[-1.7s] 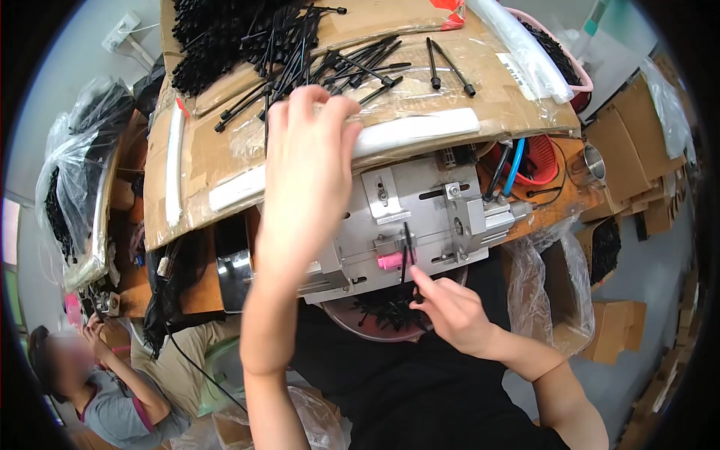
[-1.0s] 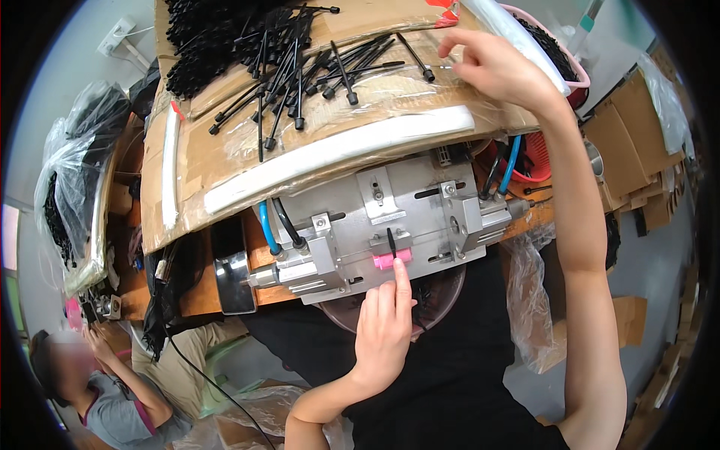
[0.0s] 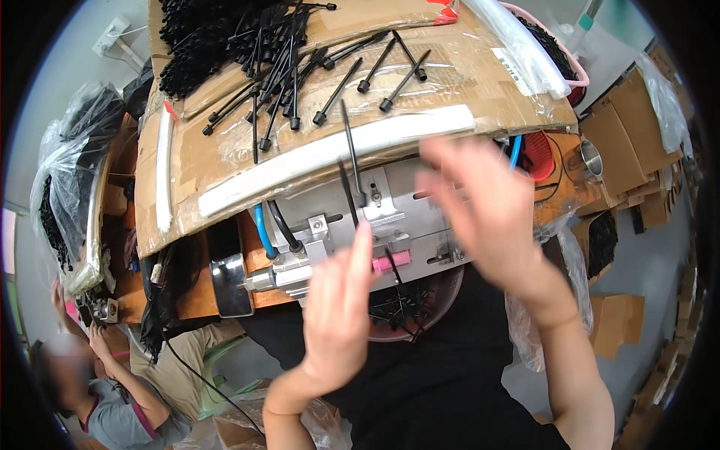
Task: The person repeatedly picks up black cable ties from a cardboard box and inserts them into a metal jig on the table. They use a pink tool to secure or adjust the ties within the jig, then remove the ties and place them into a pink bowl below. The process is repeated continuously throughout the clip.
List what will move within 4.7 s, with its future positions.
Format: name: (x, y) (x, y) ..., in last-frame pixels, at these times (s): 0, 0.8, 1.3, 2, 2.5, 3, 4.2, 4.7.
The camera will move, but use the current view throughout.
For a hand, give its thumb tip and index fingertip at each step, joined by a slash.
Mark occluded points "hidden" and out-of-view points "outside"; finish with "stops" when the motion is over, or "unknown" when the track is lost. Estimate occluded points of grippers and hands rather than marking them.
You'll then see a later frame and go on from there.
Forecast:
black cable tie: (351, 152) (362, 217) (383, 208) (525, 122) (537, 152) (536, 177) (404, 253) (446, 261)
black cable tie: (348, 196) (386, 243) hidden hidden hidden hidden hidden hidden
black cable tie: (338, 91) (338, 91) (353, 86) (338, 104) (337, 232) (380, 294) (409, 261) (423, 290)
left hand: (364, 268)/(366, 217) (390, 303)/(391, 258) (340, 132)/(344, 113) (311, 156)/(319, 129) (364, 265)/(346, 231) (383, 298)/(385, 288) (421, 317)/(417, 314) (421, 334)/(427, 320)
right hand: (425, 192)/(426, 153) (441, 199)/(427, 190) (429, 207)/(424, 198) (523, 177)/(519, 149) (535, 200)/(536, 178) (529, 221)/(534, 202) (416, 305)/(426, 290) (429, 279)/(443, 248)

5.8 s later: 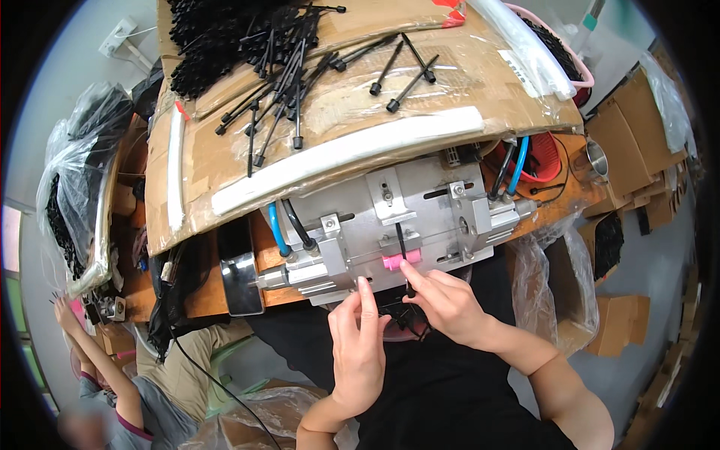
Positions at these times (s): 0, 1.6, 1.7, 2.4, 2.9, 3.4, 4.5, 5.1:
black cable tie: (419, 57) (419, 57) (419, 57) (419, 57) (454, 46) (400, 246) hidden hidden
black cable tie: (387, 67) (387, 67) (387, 67) (378, 134) (402, 240) hidden hidden hidden
black cable tie: (413, 83) (499, 178) (485, 207) (406, 251) hidden hidden hidden hidden
black cable tie: hidden (266, 132) (266, 132) (266, 132) (266, 132) (266, 132) (301, 152) (401, 241)
black cable tie: hidden hidden hidden hidden hidden hidden (407, 3) (531, 110)
left hand: (381, 320)/(367, 275) (399, 306)/(404, 255) (398, 306)/(403, 255) (377, 237)/(381, 168) (404, 301)/(406, 253) (382, 312)/(365, 258) (323, 159)/(301, 150) (408, 300)/(406, 261)
right hand: (409, 298)/(404, 259) (483, 245)/(495, 219) (470, 263)/(478, 239) (427, 268)/(429, 222) (455, 95)/(453, 81) (416, 298)/(406, 261) (404, 16)/(395, 5) (578, 157)/(550, 127)

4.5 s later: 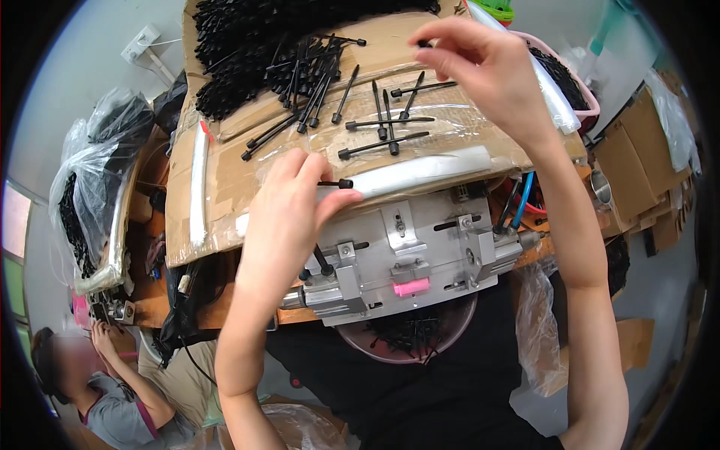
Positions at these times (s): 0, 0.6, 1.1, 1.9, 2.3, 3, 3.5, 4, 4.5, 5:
black cable tie: (324, 183) (411, 267) (414, 299) hidden hidden hidden hidden hidden hidden hidden
black cable tie: (425, 44) (534, 152) (443, 273) hidden hidden hidden hidden hidden hidden hidden
black cable tie: (385, 144) (385, 144) (385, 144) (401, 279) (412, 267) hidden hidden hidden hidden hidden
black cable tie: (413, 96) (413, 96) (413, 96) (413, 96) (413, 96) (413, 96) (482, 84) (414, 273) hidden hidden
black cable tie: (424, 88) (424, 88) (424, 88) (413, 98) (490, 84) (417, 269) hidden hidden hidden hidden
black cable tie: (389, 121) (389, 121) (389, 121) (389, 121) (389, 121) (338, 155) (412, 266) hidden hidden hidden
black cable tie: (389, 120) (389, 120) (389, 120) (389, 120) (389, 120) (389, 120) (389, 120) (352, 136) (403, 271) (411, 270)
left hand: (343, 189)/(323, 180) (415, 323)/(415, 286) (394, 279)/(402, 239) (407, 329)/(409, 303) (408, 327)/(414, 283) (331, 197)/(338, 147) (420, 322)/(418, 280) (356, 159)/(356, 142) (406, 326)/(407, 283) (405, 316)/(413, 272)
right hand: (423, 57)/(414, 45) (575, 195)/(551, 166) (445, 320)/(449, 289) (420, 94)/(418, 82) (495, 120)/(496, 107) (420, 325)/(419, 287) (499, 112)/(492, 107) (418, 325)/(420, 292) (432, 325)/(443, 285) (456, 281)/(455, 248)

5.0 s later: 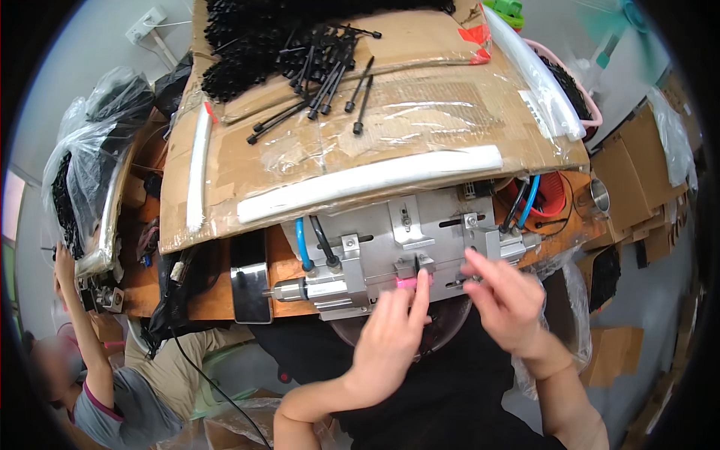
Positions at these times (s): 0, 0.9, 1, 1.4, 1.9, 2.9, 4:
black cable tie: (363, 105) (336, 130) (334, 163) (413, 262) (418, 276) hidden hidden
black cable tie: hidden hidden hidden (465, 36) (450, 267) hidden hidden
black cable tie: hidden (344, 145) (344, 145) (344, 145) (344, 145) (411, 265) hidden
black cable tie: hidden hidden hidden (416, 109) (416, 109) (416, 109) (416, 262)
black cable tie: hidden hidden hidden (430, 112) (430, 112) (430, 112) (545, 115)
left hand: (405, 313)/(416, 268) (335, 182)/(338, 160) (348, 234)/(354, 217) (417, 323)/(418, 280) (369, 260)/(378, 223) (415, 318)/(417, 280) (408, 319)/(415, 277)
right hand: (461, 279)/(464, 245) (430, 106)/(424, 98) (426, 117)/(429, 111) (461, 46)/(456, 15) (446, 318)/(456, 290) (463, 308)/(483, 259) (548, 167)/(541, 138)

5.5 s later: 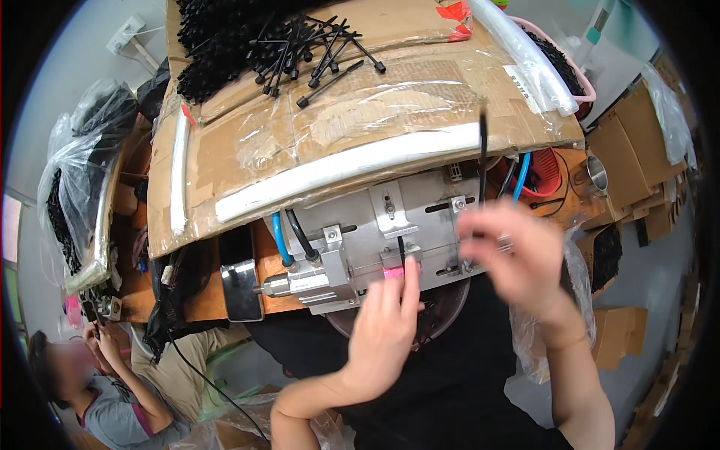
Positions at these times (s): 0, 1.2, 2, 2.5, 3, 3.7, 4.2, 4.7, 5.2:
black cable tie: (331, 83) (410, 252) hidden hidden hidden hidden hidden hidden hidden
black cable tie: hidden hidden (305, 146) (289, 133) (220, 71) (401, 257) (405, 249) hidden hidden
black cable tie: hidden hidden hidden hidden (310, 142) (445, 12) (558, 138) (409, 253) (421, 262)
black cable tie: hidden hidden hidden hidden hidden (319, 133) (319, 133) (303, 129) (328, 151)
black cable tie: hidden hidden hidden hidden hidden (434, 103) (434, 103) (434, 103) (412, 91)
left hand: (408, 300)/(415, 247) (412, 312)/(415, 268) (274, 163)/(280, 145) (264, 138)/(280, 123) (208, 68)/(228, 66) (411, 316)/(405, 272) (412, 307)/(413, 261) (290, 133)/(293, 117) (322, 244)/(331, 189)
right hand: (461, 249)/(461, 213) (465, 297)/(480, 247) (384, 66)/(372, 62) (352, 145)/(344, 134) (326, 146)/(320, 132) outside/(448, 5) (522, 241)/(534, 210) (413, 309)/(411, 269) (409, 101)/(417, 94)

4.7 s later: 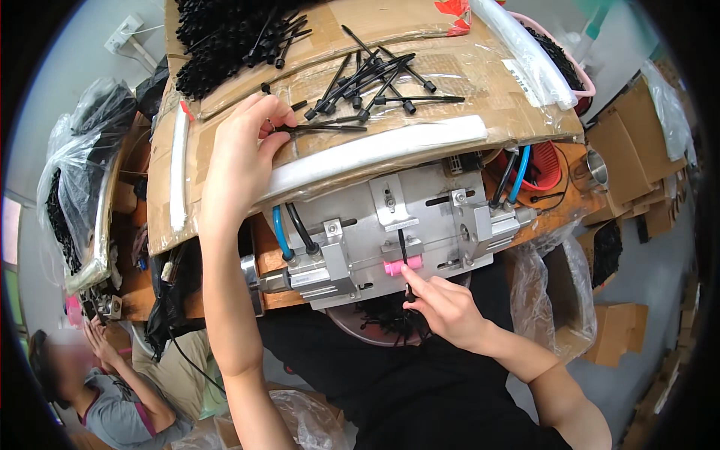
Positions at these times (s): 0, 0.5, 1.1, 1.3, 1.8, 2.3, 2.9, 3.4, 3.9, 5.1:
black cable tie: (295, 130) (320, 151) (397, 247) (405, 270) hidden hidden hidden hidden hidden hidden
black cable tie: (421, 99) (400, 90) (482, 234) (421, 259) (407, 273) hidden hidden hidden hidden hidden
black cable tie: (272, 115) (272, 115) (272, 115) (239, 142) (327, 198) (403, 246) hidden hidden hidden hidden
black cable tie: (271, 131) (271, 131) (271, 131) (271, 131) (271, 131) (271, 131) (254, 134) (376, 245) (406, 244) hidden
black cable tie: hidden hidden hidden hidden (330, 85) (330, 85) (330, 85) (317, 117) (486, 14) hidden
black cable tie: hidden (323, 130) (323, 130) (323, 130) (323, 130) (323, 130) (323, 130) (323, 130) (323, 130) (404, 244)
left hand: (283, 135)/(285, 118) (316, 242)/(323, 187) (402, 304)/(408, 259) (213, 171)/(220, 156) (347, 303)/(342, 253) (404, 309)/(409, 264) (234, 178)/(235, 164) (381, 305)/(381, 262) (411, 298)/(409, 259) (407, 305)/(409, 259)
right hand: (409, 304)/(405, 264) (398, 99)/(406, 92) (466, 262)/(477, 227) (422, 311)/(423, 272) (432, 301)/(437, 252) (466, 276)/(474, 229) (377, 93)/(374, 81) (323, 120)/(323, 113) (500, 53)/(480, 34) (461, 286)/(477, 230)

